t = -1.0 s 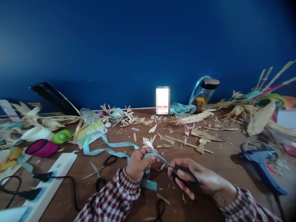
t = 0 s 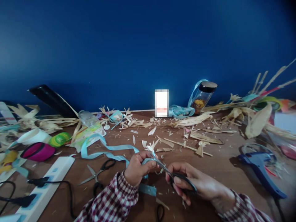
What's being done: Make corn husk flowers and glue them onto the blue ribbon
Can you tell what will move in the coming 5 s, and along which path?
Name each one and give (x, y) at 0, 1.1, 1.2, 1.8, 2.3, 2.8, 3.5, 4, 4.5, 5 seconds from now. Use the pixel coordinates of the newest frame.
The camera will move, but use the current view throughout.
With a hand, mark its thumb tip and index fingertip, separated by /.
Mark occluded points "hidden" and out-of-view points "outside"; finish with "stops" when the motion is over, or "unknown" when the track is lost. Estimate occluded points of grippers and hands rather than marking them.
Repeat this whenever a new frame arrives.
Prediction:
black-handled scissors: (171, 174) (170, 176) (172, 176) (179, 148) (181, 146) (181, 147) (179, 144) stops
corn husk flower: (152, 150) (156, 154) (157, 155) (141, 144) (145, 145) (150, 148) (169, 155) (170, 156) (170, 159) (172, 160)
left hand: (158, 162)/(157, 159) (160, 170)/(160, 166) (161, 170)/(160, 166) (148, 149)/(148, 148) (150, 152)/(151, 149) (155, 155)/(156, 154) (162, 164)/(165, 161) (163, 164)/(165, 161) (164, 166)/(166, 168) (168, 169)/(166, 159)
right hand: (174, 180)/(169, 181) (173, 181)/(168, 182) (175, 184)/(170, 183) (184, 155)/(181, 146) (186, 154)/(185, 143) (182, 149)/(178, 148) (171, 159)/(170, 161) (171, 161)/(171, 158) (168, 164)/(169, 154) (171, 162)/(172, 162)

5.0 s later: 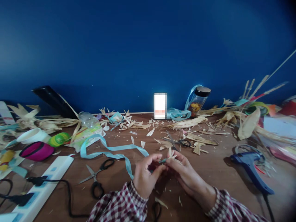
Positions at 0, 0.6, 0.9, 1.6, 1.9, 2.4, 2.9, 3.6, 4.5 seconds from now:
corn husk flower: (169, 158) (169, 161) (168, 164) (165, 175) (166, 172) (167, 174) (169, 183) (166, 168) (157, 163)
left hand: (165, 166)/(163, 158) (162, 163)/(161, 164) (160, 160)/(159, 158) (161, 162)/(160, 164) (162, 161)/(161, 158) (164, 165)/(162, 167) (165, 172)/(161, 176) (163, 163)/(162, 159) (155, 155)/(152, 150)
right hand: (168, 159)/(169, 159) (171, 155)/(167, 155) (167, 163)/(168, 162) (162, 171)/(164, 167) (164, 168)/(165, 165) (165, 168)/(164, 170) (166, 176)/(163, 180) (164, 167)/(169, 163) (187, 186)/(181, 171)

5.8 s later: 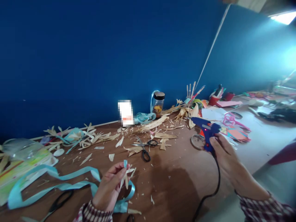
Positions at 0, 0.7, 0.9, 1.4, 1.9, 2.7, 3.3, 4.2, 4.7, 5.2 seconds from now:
corn husk flower: (127, 172) (123, 172) stops
blue hot glue gun: (208, 130) (155, 155) (155, 155) (155, 156) (152, 156) (152, 156) (151, 157) stops
left hand: (128, 168)/(125, 165) (124, 166)/(122, 165) (124, 166)/(123, 164) (122, 166)/(122, 167) stops
right hand: (210, 137)/(207, 135) (157, 166)/(157, 172) (157, 166)/(157, 171) (157, 167)/(157, 168) (155, 171)/(154, 167) (156, 171)/(157, 161) (155, 171)/(155, 162) (153, 173)/(152, 164) stops

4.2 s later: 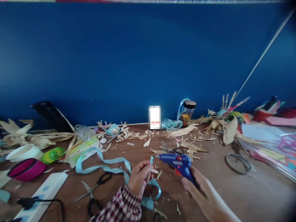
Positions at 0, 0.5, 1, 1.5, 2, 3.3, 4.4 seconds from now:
blue hot glue gun: (180, 164) (181, 163) (180, 163) (180, 163) (181, 164) (186, 162) (238, 164)
right hand: (185, 180)/(182, 171) (185, 178)/(181, 171) (185, 178)/(182, 170) (185, 179)/(182, 171) (185, 181)/(183, 172) (190, 177)/(187, 166) (237, 175)/(235, 167)

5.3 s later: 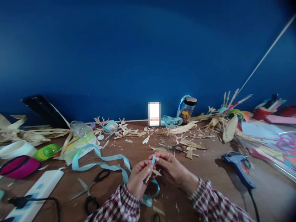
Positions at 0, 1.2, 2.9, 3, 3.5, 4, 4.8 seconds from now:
right hand: (155, 158)/(151, 158) (156, 159)/(153, 161) (154, 160)/(153, 164) (155, 160)/(153, 164) (153, 162)/(151, 161) (154, 161)/(155, 164) (154, 163)/(155, 163)

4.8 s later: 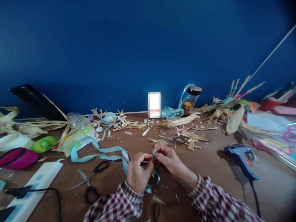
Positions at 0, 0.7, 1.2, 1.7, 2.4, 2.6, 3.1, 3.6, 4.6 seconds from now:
corn husk flower: (154, 160) (152, 161) (151, 153) (147, 160) (152, 150) (145, 149) (111, 137) (133, 116) (138, 116)
left hand: (154, 160)/(155, 159) (153, 157)/(153, 157) (142, 151)/(147, 145) (147, 153)/(145, 158) (152, 155)/(152, 155) (147, 154)/(146, 153) (115, 139)/(111, 137) (133, 117)/(132, 116) (115, 118)/(114, 119)
right hand: (154, 155)/(155, 155) (155, 154)/(154, 153) (160, 147)/(159, 147) (153, 161)/(153, 159) (154, 155)/(153, 158) (155, 154)/(153, 156) (151, 156)/(151, 158) (151, 156)/(151, 158) (158, 151)/(158, 158)

